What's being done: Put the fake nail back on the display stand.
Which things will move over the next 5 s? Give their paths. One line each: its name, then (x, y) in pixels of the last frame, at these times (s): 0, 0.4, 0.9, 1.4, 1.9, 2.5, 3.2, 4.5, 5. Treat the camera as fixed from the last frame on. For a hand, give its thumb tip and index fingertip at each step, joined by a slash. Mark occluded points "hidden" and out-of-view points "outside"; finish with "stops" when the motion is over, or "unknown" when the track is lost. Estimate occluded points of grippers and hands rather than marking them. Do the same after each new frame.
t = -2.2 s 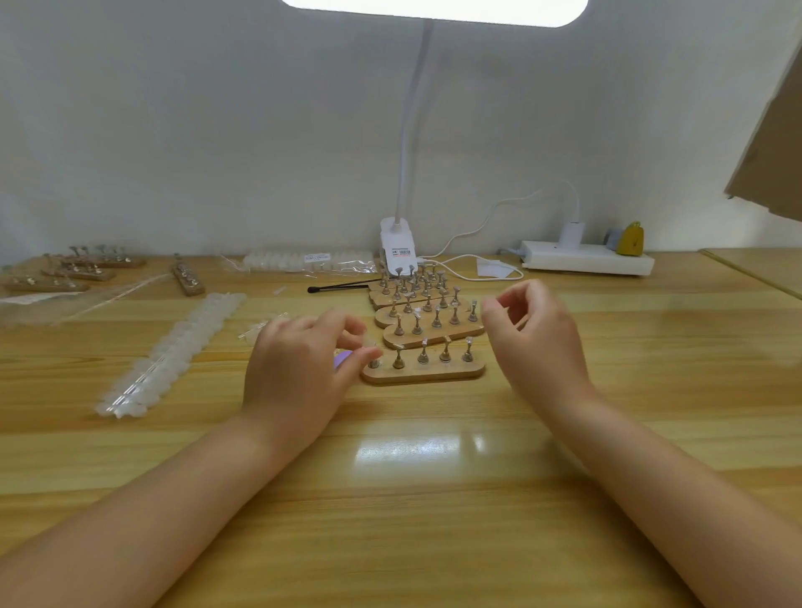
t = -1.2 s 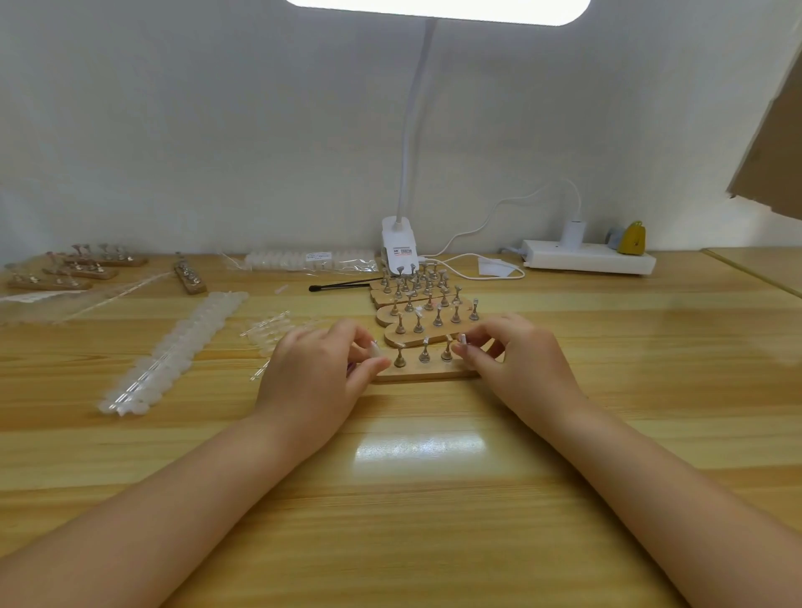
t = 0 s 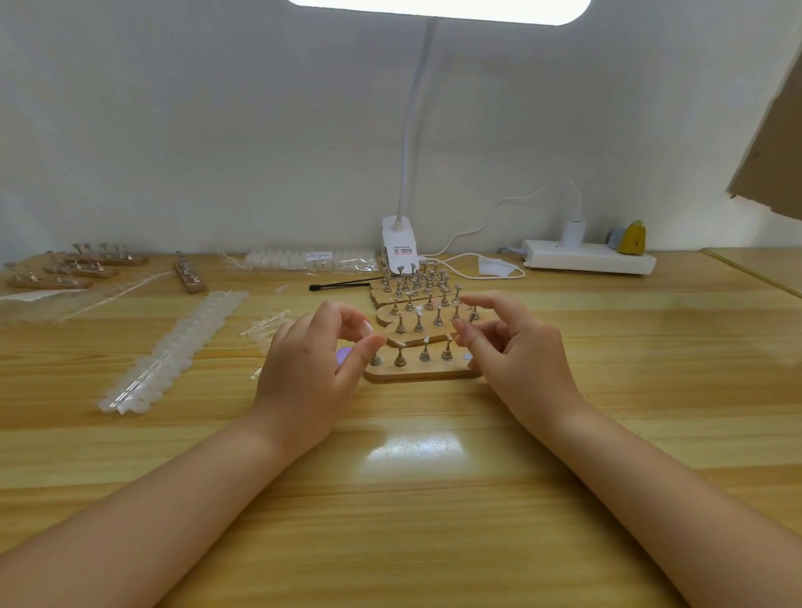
metal nail holder peg: (459, 326) (422, 345) (409, 354) (409, 356) hidden hidden hidden hidden (470, 327)
translucent fake nail: (368, 328) (396, 338) (404, 352) (403, 352) (403, 353) hidden hidden (402, 342) (470, 318)
left hand: (380, 334)/(367, 328) (409, 345)/(398, 332) (417, 362)/(409, 337) (421, 364)/(409, 336) (418, 363)/(410, 338) (418, 365)/(418, 338) (417, 364)/(411, 338) (412, 344)/(409, 328) (353, 344)/(346, 307)
right hand: (456, 326)/(456, 299) (422, 353)/(421, 346) (414, 355)/(399, 347) (409, 357)/(397, 347) (414, 363)/(395, 353) (397, 357)/(392, 362) (404, 352)/(392, 362) (399, 363)/(396, 356) (459, 332)/(464, 332)

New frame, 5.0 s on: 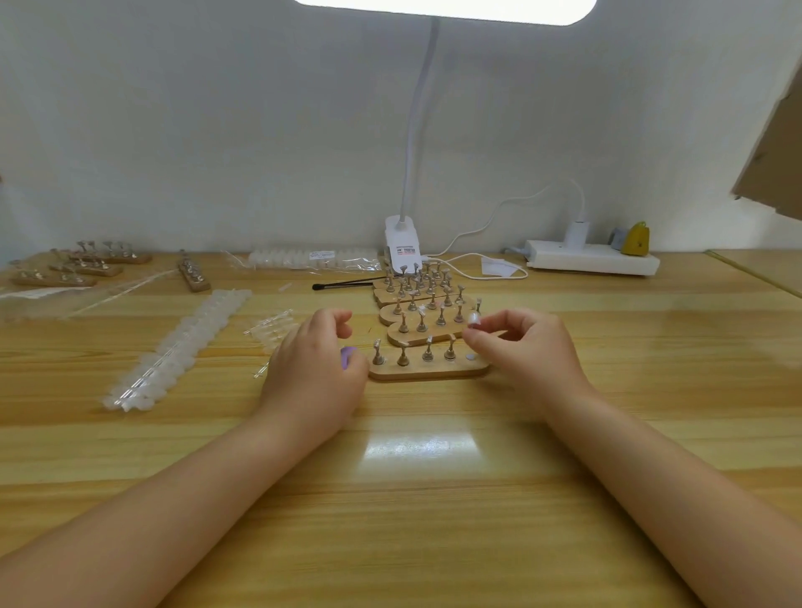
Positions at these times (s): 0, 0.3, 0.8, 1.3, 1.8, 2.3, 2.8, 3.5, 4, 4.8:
metal nail holder peg: (474, 327) (471, 349) hidden hidden hidden hidden hidden hidden hidden hidden
translucent fake nail: (474, 318) (471, 339) stops
clear plastic nail tip sprue: (269, 327) (269, 327) hidden hidden hidden hidden hidden hidden (338, 263) (322, 303)
clear plastic nail tip sprue: hidden hidden hidden (322, 336) (312, 331) (309, 326) (316, 327) (310, 332) stops
left hand: (356, 343)/(349, 306) (359, 352)/(348, 316) (326, 332)/(326, 304) (317, 336)/(308, 329) (285, 337)/(283, 307) (299, 334)/(278, 305) (289, 335)/(288, 312) (256, 313)/(259, 309) (290, 274)/(304, 268) (362, 341)/(348, 332)
right hand: (463, 331)/(467, 332) (460, 348)/(468, 346) (470, 336)/(484, 313) (466, 339)/(475, 314) (464, 338)/(468, 317) (462, 342)/(465, 320) (459, 343)/(463, 322) (457, 341)/(461, 321) (434, 341)/(429, 342) (419, 357)/(416, 348)

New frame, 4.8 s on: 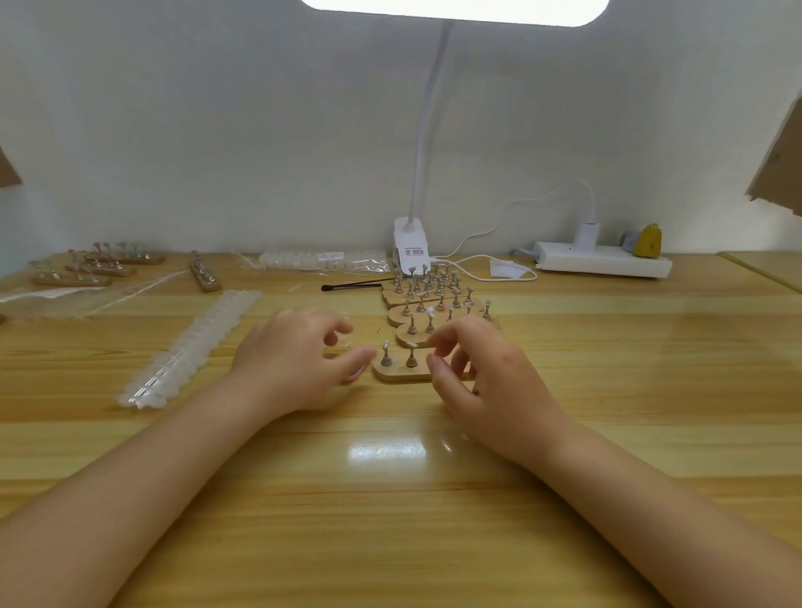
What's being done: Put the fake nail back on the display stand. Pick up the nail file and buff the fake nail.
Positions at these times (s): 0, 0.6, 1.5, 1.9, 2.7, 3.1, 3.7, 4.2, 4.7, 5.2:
purple and pink nail buffer: (355, 371) hidden hidden hidden (253, 332) stops
clear plastic nail tip sprue: (332, 303) (322, 330) (322, 330) (322, 330) (393, 308) (424, 314) (431, 326) (520, 292) (540, 348) (540, 348)
translucent fake nail: hidden hidden hidden hidden hidden hidden hidden hidden (399, 335) (412, 350)
left hand: (371, 342)/(357, 333) (304, 317)/(286, 302) (347, 337)/(342, 323) (297, 293)/(301, 298) (400, 333)/(377, 272) (428, 365)/(393, 280) (401, 328)/(407, 328) (378, 314)/(385, 315) (401, 342)/(397, 327) (421, 359)/(410, 343)
right hand: (428, 358)/(425, 350) (444, 365)/(473, 316) (445, 365)/(472, 315) (445, 363)/(472, 316) (426, 325)/(425, 345) (436, 331)/(431, 340) (425, 340)/(420, 344) (551, 285)/(535, 313) (533, 307)/(542, 302) (405, 349)/(399, 367)

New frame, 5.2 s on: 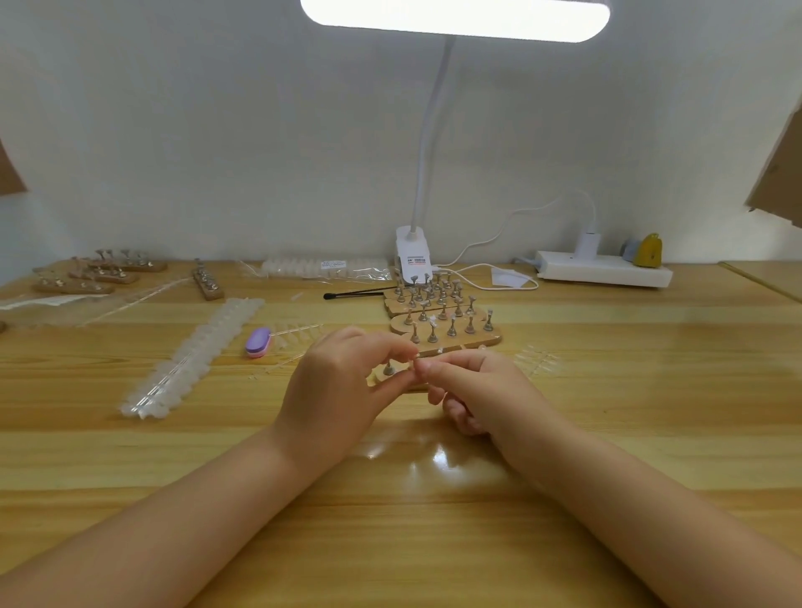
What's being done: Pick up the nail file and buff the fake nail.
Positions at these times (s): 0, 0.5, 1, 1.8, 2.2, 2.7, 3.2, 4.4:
purple and pink nail buffer: (257, 341) (263, 338) (267, 336) (328, 325) (344, 338) (421, 346) (415, 354) (428, 351)
translucent fake nail: (416, 360) (432, 349) (434, 354) (428, 357) (430, 354) (431, 355) (436, 352) (444, 346)
left hand: (425, 369)/(414, 353) (299, 310)/(280, 288) (263, 326)/(251, 335) (329, 324)/(331, 288) (352, 328)/(348, 312) (424, 354)/(426, 331) (414, 362)/(418, 340) (428, 358)/(432, 331)
right hand: (409, 359)/(403, 377) (424, 352)/(428, 368) (430, 355)/(431, 364) (426, 362)/(428, 370) (426, 359)/(429, 369) (433, 354)/(425, 366) (437, 346)/(435, 365) (440, 342)/(438, 356)

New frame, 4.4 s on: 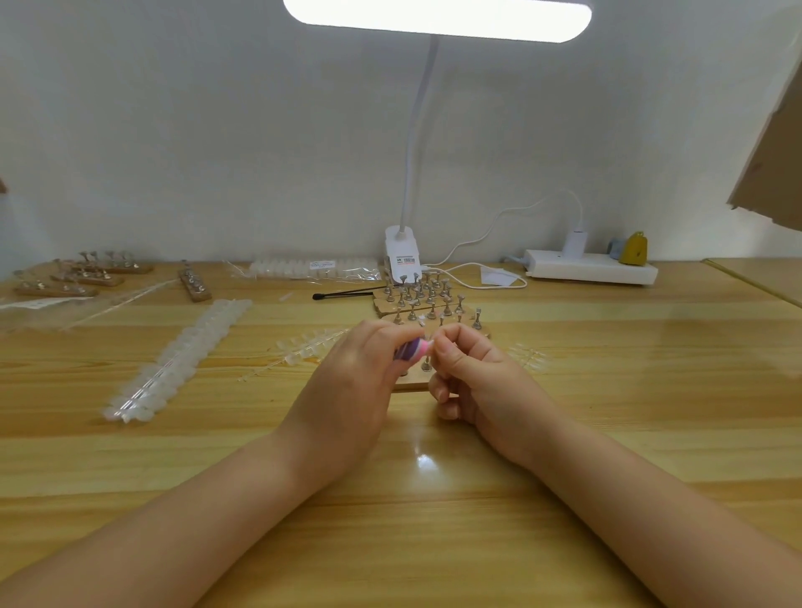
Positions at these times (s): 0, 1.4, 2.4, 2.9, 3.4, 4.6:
left hand: (414, 357)/(419, 330) (404, 367)/(403, 341) (416, 361)/(414, 332) (400, 366)/(401, 339) (410, 352)/(409, 323) (417, 357)/(401, 330)

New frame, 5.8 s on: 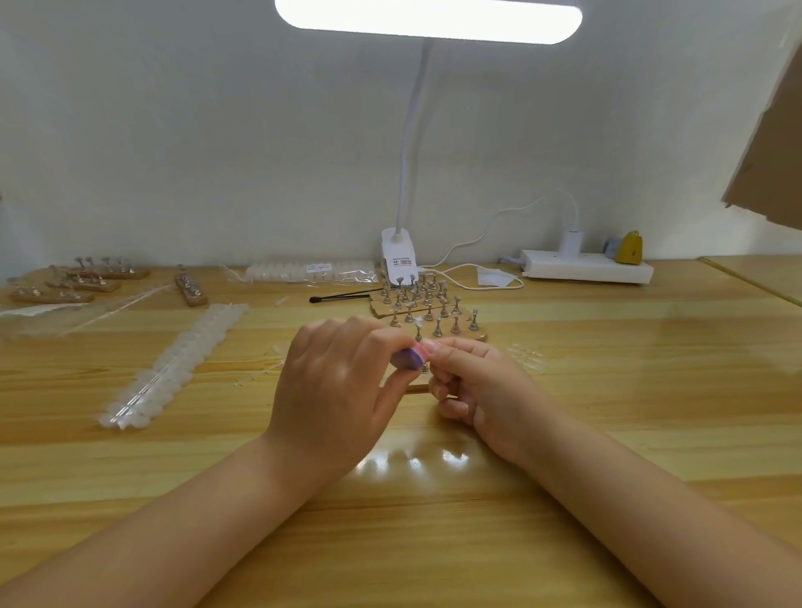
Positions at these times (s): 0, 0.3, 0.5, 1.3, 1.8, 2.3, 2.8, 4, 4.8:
purple and pink nail buffer: (410, 357) (412, 360) (398, 351) (419, 364) (431, 373) (406, 354) (442, 389) (403, 355) (426, 367)
left hand: (414, 359)/(403, 336) (416, 362)/(409, 336) (400, 357)/(397, 333) (409, 363)/(421, 342) (419, 374)/(433, 352) (406, 357)/(412, 333) (418, 379)/(439, 361) (388, 353)/(407, 332) (404, 363)/(426, 344)
right hand: (416, 350)/(414, 362) (420, 350)/(421, 363) (422, 352)/(426, 366) (420, 357)/(425, 369) (419, 365)/(427, 373) (423, 352)/(426, 367) (418, 362)/(413, 376) (419, 360)/(427, 382) (417, 346)/(411, 361)

